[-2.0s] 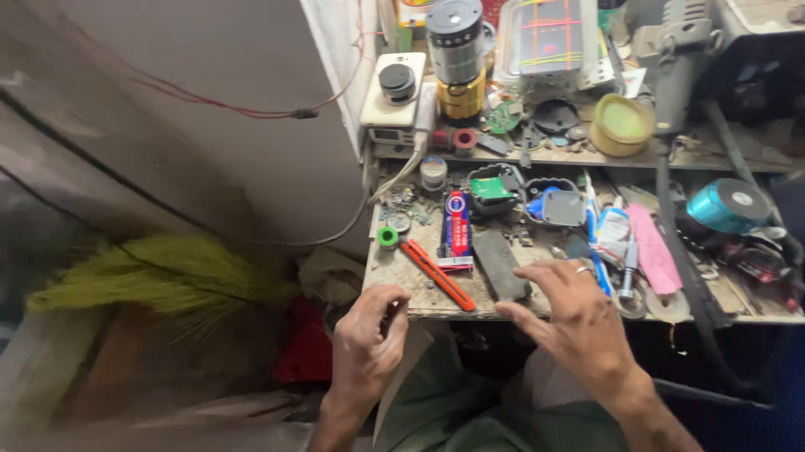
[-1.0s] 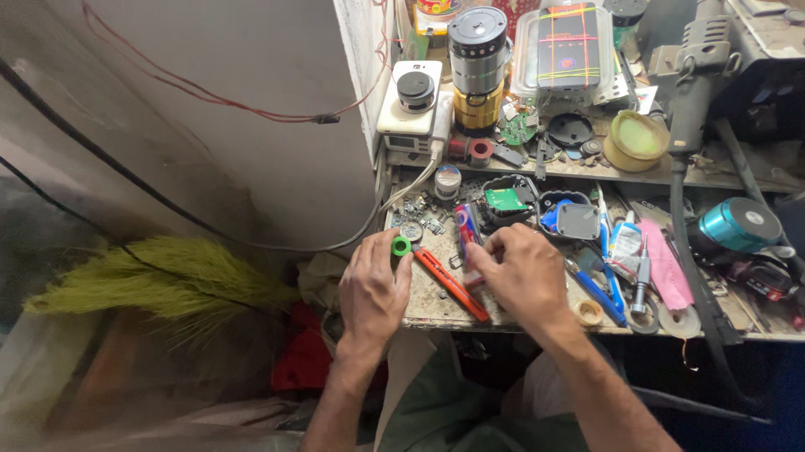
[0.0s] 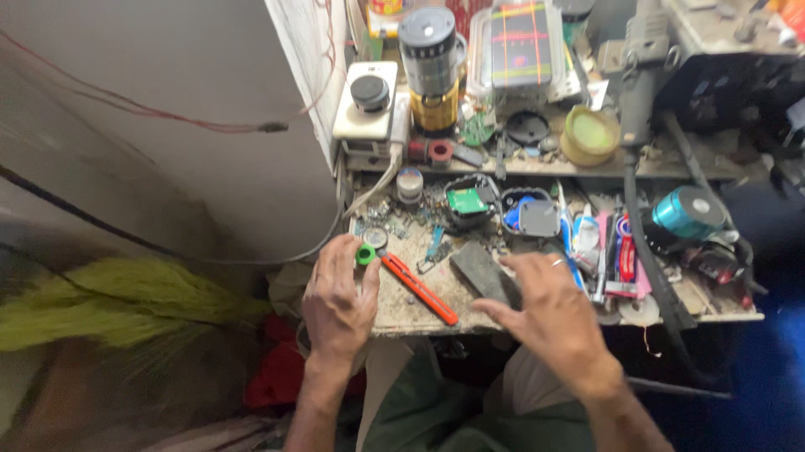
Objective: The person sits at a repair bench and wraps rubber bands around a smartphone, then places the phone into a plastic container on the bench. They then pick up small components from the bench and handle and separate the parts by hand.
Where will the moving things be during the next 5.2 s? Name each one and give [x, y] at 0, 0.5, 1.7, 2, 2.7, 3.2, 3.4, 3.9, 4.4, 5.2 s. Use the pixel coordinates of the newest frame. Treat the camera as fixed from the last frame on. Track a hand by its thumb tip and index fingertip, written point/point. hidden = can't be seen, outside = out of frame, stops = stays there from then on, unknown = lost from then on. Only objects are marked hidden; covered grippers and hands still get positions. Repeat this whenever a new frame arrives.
grey rectangular block: [483, 274] [504, 292] stops
small silvery circuit piece: hidden hidden hidden [508, 238] [476, 261] [445, 286] [431, 289] [373, 304] [365, 306] [365, 306]
small dark circuit board: [426, 265] [426, 265] [426, 265] [426, 265] [426, 265] [426, 265] [426, 265] [426, 265] [436, 257] [409, 306]
left hand: [375, 262]/[357, 241] [375, 259]/[359, 242] [416, 267]/[406, 267] [417, 268]/[404, 266] [403, 268]/[395, 255] [420, 291]/[430, 266] [411, 297]/[413, 277] [366, 315]/[359, 299] [363, 315]/[354, 298] [398, 335]/[382, 308]
right hand: [487, 298]/[510, 258] [511, 311]/[516, 275] [505, 253]/[506, 240] [518, 241]/[513, 243] [489, 255]/[481, 263] [455, 278]/[453, 288] [462, 274]/[456, 267] [445, 271]/[420, 255] [440, 265]/[434, 255] [438, 287]/[426, 299]

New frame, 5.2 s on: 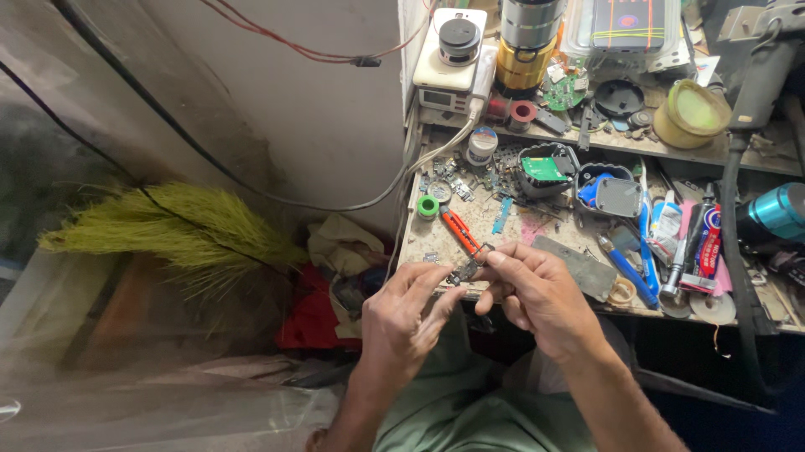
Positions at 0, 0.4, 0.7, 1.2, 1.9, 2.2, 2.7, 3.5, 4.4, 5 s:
small dark circuit board: [465, 270] [462, 270] [462, 268] [463, 277] [465, 307] [476, 317] [475, 328] [481, 318] [538, 371] [527, 386]
left hand: [460, 295]/[449, 266] [452, 293]/[443, 266] [448, 287]/[439, 261] [447, 282]/[439, 274] [450, 312]/[450, 312] [461, 333]/[460, 329] [456, 330]/[462, 318] [476, 338]/[463, 312] [526, 380]/[530, 350] [517, 395]/[521, 375]
right hand: [500, 255]/[484, 265] [493, 266]/[480, 244] [489, 272]/[478, 249] [495, 269]/[482, 274] [491, 309]/[479, 311] [501, 320]/[489, 308] [510, 344]/[501, 330] [531, 328]/[521, 294] [558, 387]/[539, 358] [553, 421]/[535, 397]

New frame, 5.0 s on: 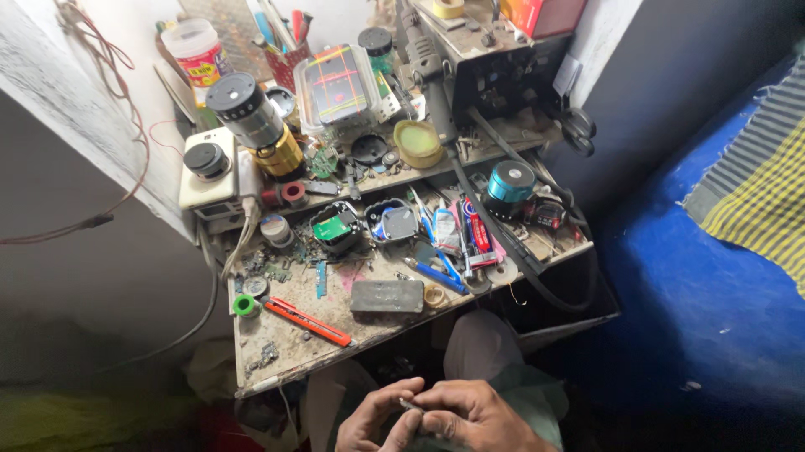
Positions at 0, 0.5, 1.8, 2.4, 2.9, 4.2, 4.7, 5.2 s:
small green circuit board: hidden hidden hidden [280, 266] [293, 266] [342, 361] [343, 361] [361, 342]
left hand: [413, 416]/[410, 396] [408, 398]/[403, 377] [365, 400]/[361, 382] [372, 418]/[369, 402] [355, 417]/[354, 402] [333, 379]/[333, 348] [334, 380]/[333, 349] [348, 395]/[333, 352]
right hand: [429, 425]/[416, 411] [426, 406]/[417, 389] [496, 59]/[494, 67] [278, 272]/[287, 261] [309, 259]/[323, 261] [372, 361]/[362, 334] [374, 360]/[361, 333] [397, 339]/[392, 318]

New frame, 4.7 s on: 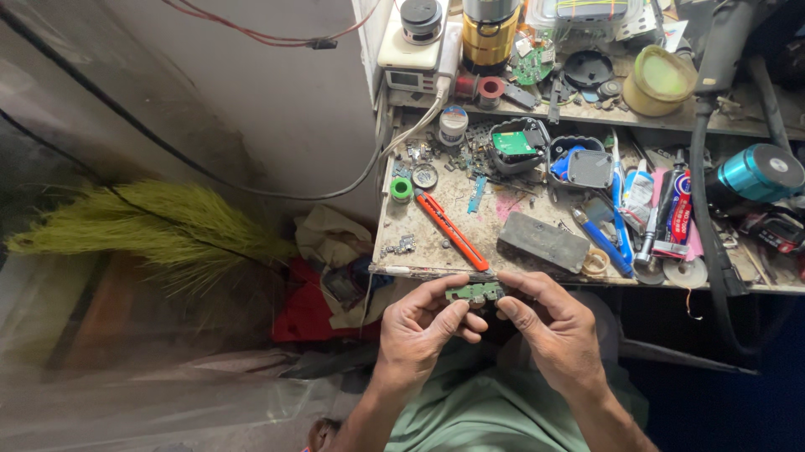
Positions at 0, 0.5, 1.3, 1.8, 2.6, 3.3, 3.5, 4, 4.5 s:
small green circuit board: [475, 293] [498, 284] hidden hidden hidden hidden hidden hidden hidden
small dark circuit board with metal connector: hidden hidden hidden hidden hidden [442, 161] [450, 158] [462, 278] [475, 307]
left hand: [461, 306]/[467, 277] [461, 324]/[458, 278] [435, 315]/[437, 287] [444, 335]/[450, 313] [426, 333]/[432, 316] [431, 335]/[437, 317] [429, 337]/[435, 319] [446, 301]/[442, 277] [461, 321]/[454, 298]
right hand: [505, 307]/[500, 276] [542, 299]/[544, 276] outside [484, 155]/[485, 149] [441, 164]/[426, 139] [439, 172]/[460, 159] [445, 172]/[461, 155] [483, 277]/[467, 269] [497, 314]/[480, 289]

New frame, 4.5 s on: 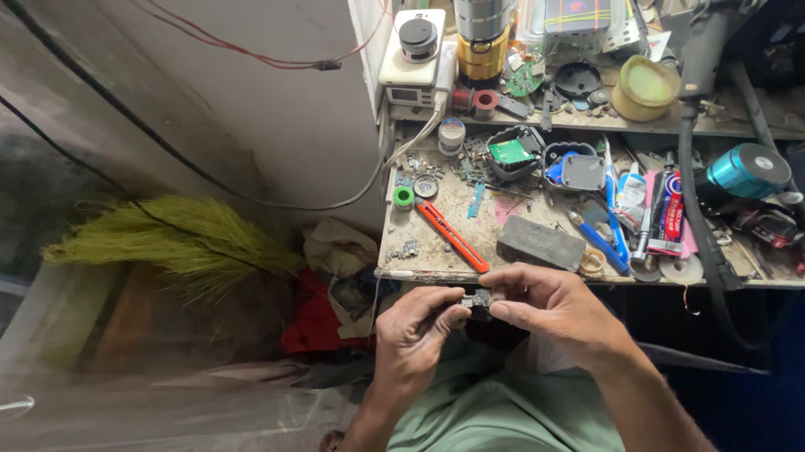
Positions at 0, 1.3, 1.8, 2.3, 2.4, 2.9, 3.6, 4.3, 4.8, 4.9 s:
small dark circuit board with metal connector: hidden hidden hidden hidden hidden [468, 151] [488, 273] [491, 279] stops
left hand: [465, 313]/[458, 292] [445, 321]/[440, 294] [435, 326]/[430, 302] [435, 322]/[430, 300] [435, 322]/[431, 300] [435, 318]/[432, 298] [478, 288]/[472, 258] [481, 293]/[479, 272] stops
right hand: [500, 308]/[483, 285] outside [435, 169]/[429, 157] [427, 166]/[412, 154] [431, 163]/[413, 159] [470, 160]/[470, 155] [500, 287]/[513, 250] [499, 293]/[515, 251] [496, 293]/[509, 252] [496, 294]/[508, 253]

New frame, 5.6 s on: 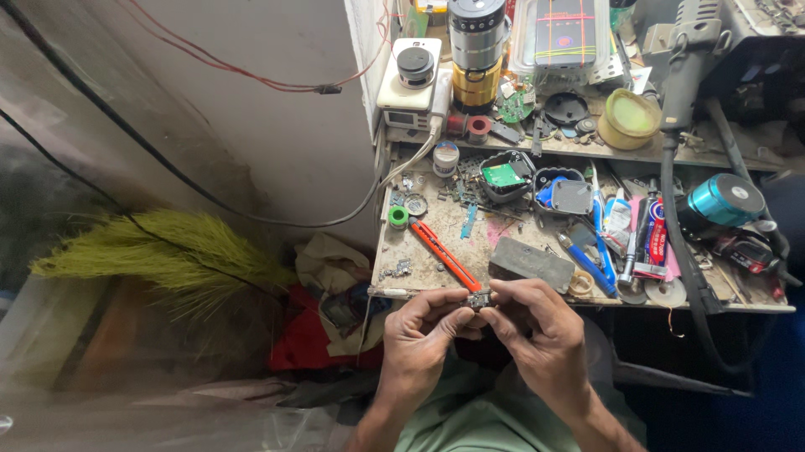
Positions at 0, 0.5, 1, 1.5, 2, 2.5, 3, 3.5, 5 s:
left hand: [466, 314]/[468, 294] [464, 310]/[473, 304] [458, 302]/[467, 318] [450, 305]/[461, 312] [417, 325]/[424, 329] [414, 322]/[424, 326] [418, 325]/[427, 329] [407, 324]/[416, 325] [482, 319]/[483, 323]
right hand: [486, 316]/[496, 283] [497, 309]/[491, 303] [500, 302]/[491, 310] [511, 312]/[514, 285] outside outside [416, 190]/[415, 179] [408, 200]/[406, 185] [511, 315]/[501, 308]

